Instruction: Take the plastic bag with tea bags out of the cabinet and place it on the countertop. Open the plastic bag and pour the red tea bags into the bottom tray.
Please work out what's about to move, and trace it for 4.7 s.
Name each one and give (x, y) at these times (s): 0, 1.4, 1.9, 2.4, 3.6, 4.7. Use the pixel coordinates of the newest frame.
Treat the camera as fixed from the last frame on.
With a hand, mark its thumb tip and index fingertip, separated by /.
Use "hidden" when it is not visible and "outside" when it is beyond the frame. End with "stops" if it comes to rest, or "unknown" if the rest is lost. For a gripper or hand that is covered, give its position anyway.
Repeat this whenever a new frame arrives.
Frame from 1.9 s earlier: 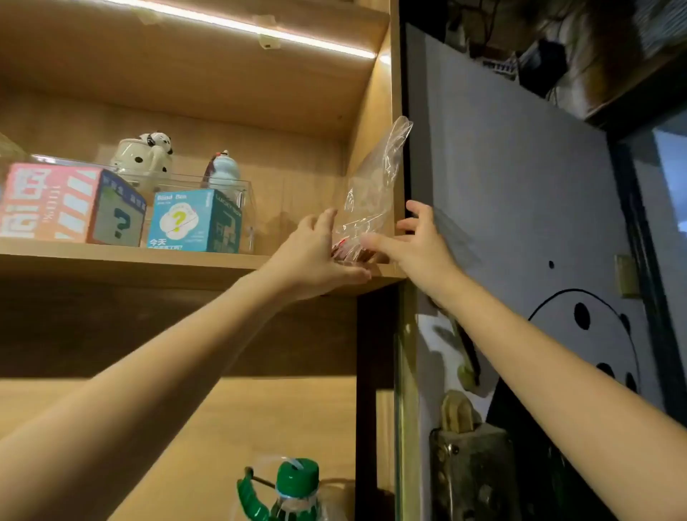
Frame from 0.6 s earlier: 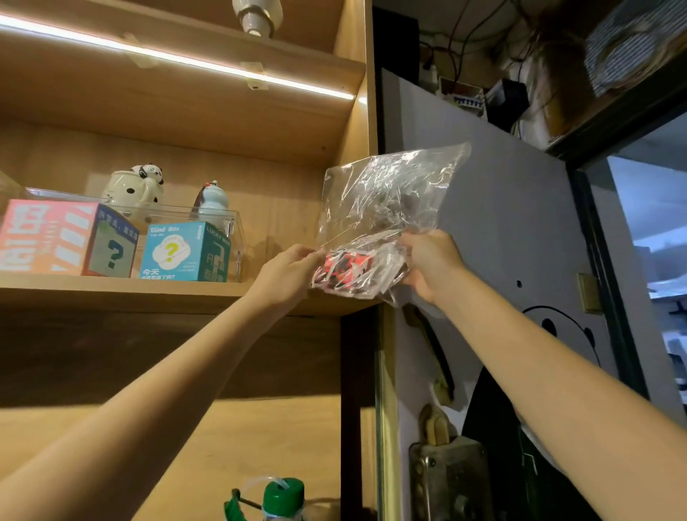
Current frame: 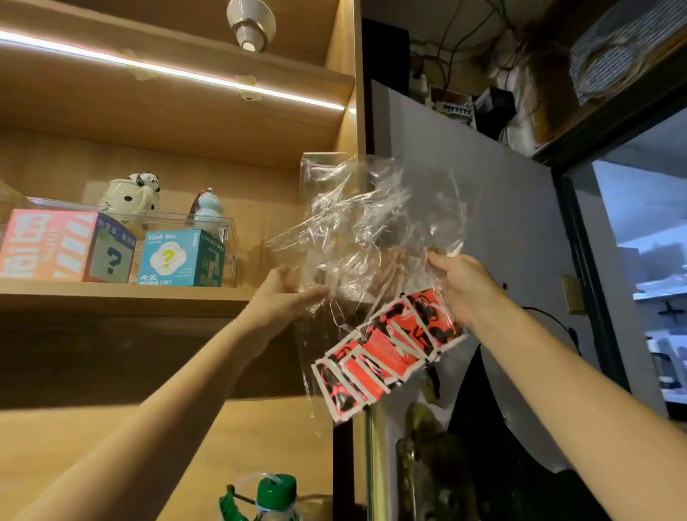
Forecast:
clear plastic bag for red tea bags: (381, 290) outside hidden hidden hidden hidden
bunch of red tea bags: (386, 352) outside hidden hidden hidden hidden
left hand: (331, 292)/(305, 270) outside unknown
right hand: (422, 254)/(416, 256) outside outside unknown

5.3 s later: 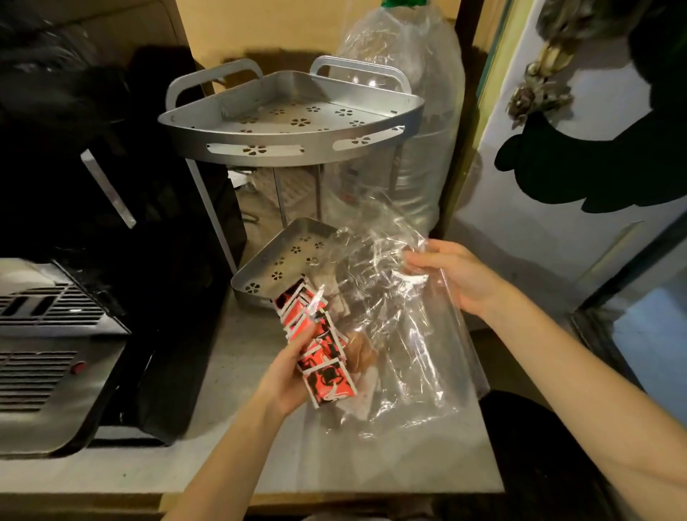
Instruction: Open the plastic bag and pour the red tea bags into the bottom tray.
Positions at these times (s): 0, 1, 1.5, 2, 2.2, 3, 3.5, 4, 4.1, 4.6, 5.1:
clear plastic bag for red tea bags: (376, 328) (346, 393) (351, 402) (350, 405) (349, 403) (349, 389) (347, 383) (346, 389) (346, 388) (374, 392) (370, 390)
bunch of red tea bags: (315, 342) (286, 385) (283, 375) stops
left hand: (330, 330)/(341, 335) (303, 349)/(266, 321) (353, 335)/(350, 303) (357, 339)/(348, 309) (354, 335)/(346, 308) (364, 344)/(359, 312) (391, 394)/(386, 353) (362, 400)/(367, 364) (361, 402)/(365, 366) (366, 413)/(365, 368) (371, 410)/(372, 365)
right hand: (400, 257)/(393, 254) (391, 365)/(416, 304) (355, 319)/(354, 289) (363, 325)/(359, 319) (366, 320)/(364, 317) (440, 323)/(439, 322) (410, 364)/(384, 325) (394, 385)/(390, 392) (403, 386)/(399, 394) (483, 385)/(471, 383) (488, 351)/(469, 338)

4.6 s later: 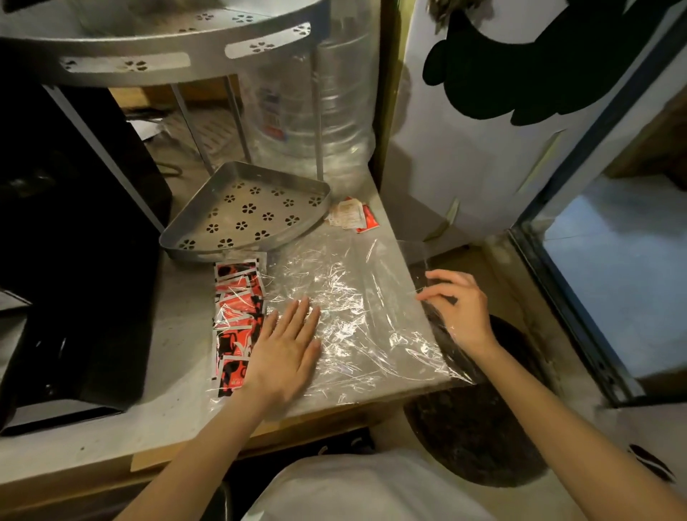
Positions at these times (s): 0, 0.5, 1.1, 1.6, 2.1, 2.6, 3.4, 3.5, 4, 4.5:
clear plastic bag for red tea bags: (327, 320) (323, 319) (296, 331) (297, 336) (302, 322) (328, 311) (325, 313) (323, 312) (317, 287) (299, 258)
bunch of red tea bags: (238, 324) (238, 324) (245, 322) (245, 324) (255, 304) (303, 272) (304, 273) (305, 270) (304, 247) (287, 204)
left hand: (319, 339)/(316, 300) (322, 334)/(322, 296) (261, 338)/(205, 318) (256, 349)/(211, 333) (250, 326)/(226, 294) (277, 267)/(251, 239) (249, 291)/(222, 275) (254, 289)/(229, 280) (261, 256)/(258, 254) (248, 227)/(239, 209)
right hand: (427, 296)/(416, 296) (429, 264)/(412, 256) (248, 295)/(246, 245) (244, 291)/(251, 255) (265, 276)/(271, 268) (321, 245)/(332, 253) (325, 260)/(334, 251) (323, 259)/(332, 247) (316, 234)/(324, 231) (310, 206)/(306, 195)

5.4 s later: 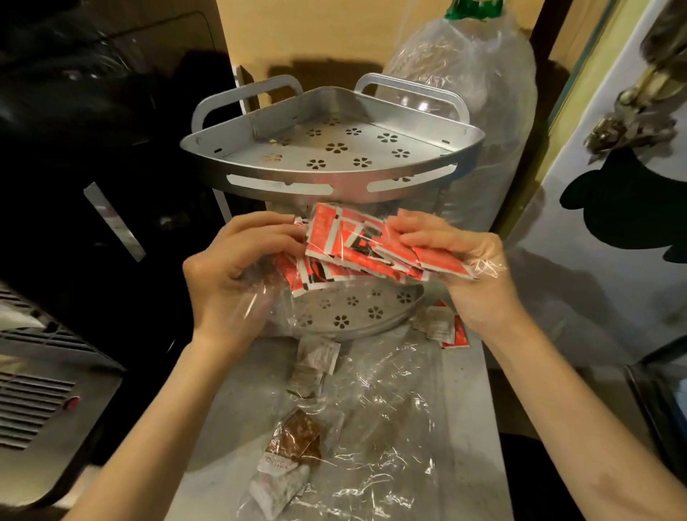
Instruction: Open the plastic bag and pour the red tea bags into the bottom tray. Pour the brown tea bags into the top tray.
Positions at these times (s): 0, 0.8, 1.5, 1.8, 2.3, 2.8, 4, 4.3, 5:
clear plastic bag for red tea bags: (360, 269) (341, 293) (339, 280) (338, 266) (339, 268) (334, 319) (336, 294) (335, 311) (337, 287)
bunch of red tea bags: (365, 249) (343, 281) (352, 277) (354, 278) (353, 286) (350, 303) (355, 298) (350, 305) (347, 311)
left hand: (318, 257)/(305, 240) (300, 285)/(312, 280) (278, 255)/(275, 246) (271, 240)/(264, 229) (269, 247)/(269, 236) (258, 287)/(285, 291) (262, 284)/(280, 270) (259, 274)/(282, 301) (265, 269)/(271, 253)
right hand: (402, 268)/(398, 233) (379, 290)/(373, 265) (408, 256)/(405, 247) (414, 240)/(409, 227) (415, 237)/(413, 220) (415, 297)/(416, 306) (424, 266)/(419, 260) (419, 259)/(405, 303) (422, 244)/(408, 239)

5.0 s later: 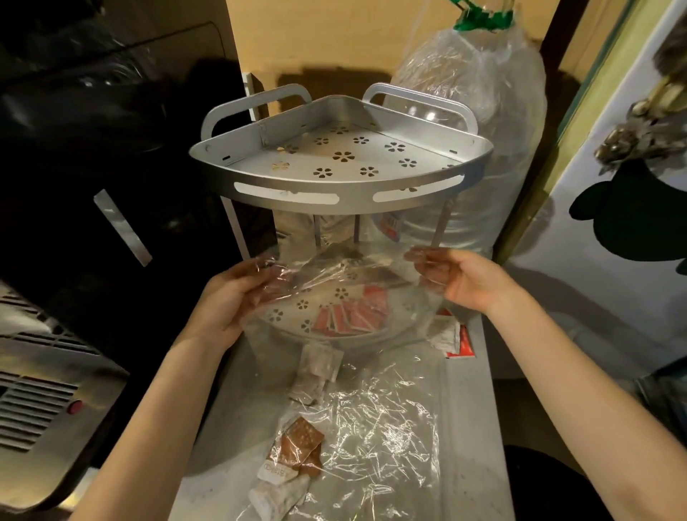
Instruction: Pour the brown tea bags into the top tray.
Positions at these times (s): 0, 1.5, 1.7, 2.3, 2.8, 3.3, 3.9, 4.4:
clear plastic bag for red tea bags: (341, 295) (341, 387) (317, 390) (259, 421) (238, 469) (247, 455) (242, 455) (258, 442)
clear plastic bag with brown tea bags: (354, 432) (354, 432) (354, 432) (354, 432) (354, 432) (354, 432) (362, 452) (462, 420)
left hand: (270, 276)/(276, 260) (244, 360)/(244, 348) (231, 392)/(239, 397) (211, 465)/(215, 397) (270, 426)/(263, 380) (275, 427)/(270, 388) (277, 426)/(268, 385) (280, 415)/(274, 382)
right hand: (428, 254)/(414, 249) (431, 279)/(425, 271) (391, 250)/(380, 241) (274, 298)/(265, 288) (251, 332)/(247, 310) (378, 364)/(373, 345) (375, 369)/(377, 370) (415, 304)/(427, 319)

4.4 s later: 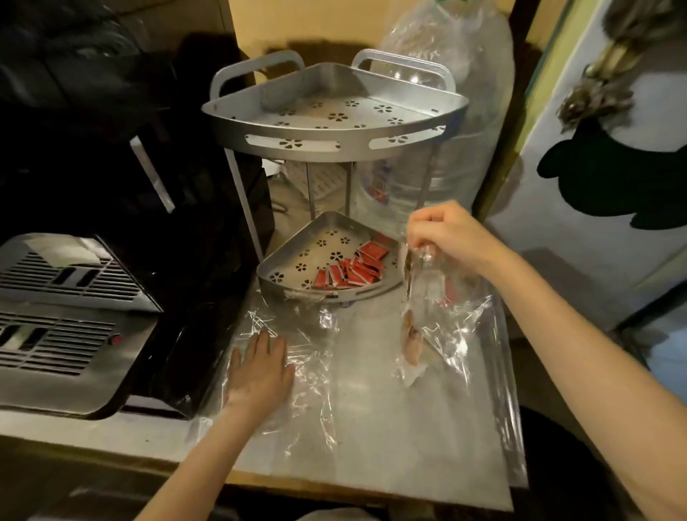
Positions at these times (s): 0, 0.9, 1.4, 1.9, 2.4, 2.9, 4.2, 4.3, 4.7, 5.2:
clear plastic bag with brown tea bags: (451, 333) (374, 373) (366, 385) (372, 387) (375, 389) (378, 393) (371, 396) (372, 398) (381, 392) (409, 401)
left hand: (289, 358)/(281, 333) (320, 330)/(323, 325) (312, 332)/(310, 328) (381, 332)/(376, 296) (375, 332)/(374, 300) (377, 336)/(378, 304) (390, 396)/(386, 368) (388, 392)/(385, 359) (388, 407)/(393, 369) (392, 415)/(394, 370)
right hand: (408, 240)/(419, 247) (388, 282)/(395, 284) (386, 302)/(384, 292) (383, 307)/(382, 297) (387, 305)/(388, 303) (442, 320)/(436, 311) (400, 384)/(394, 381) (405, 385)/(405, 389) (456, 380)/(457, 386) (546, 426)/(518, 412)

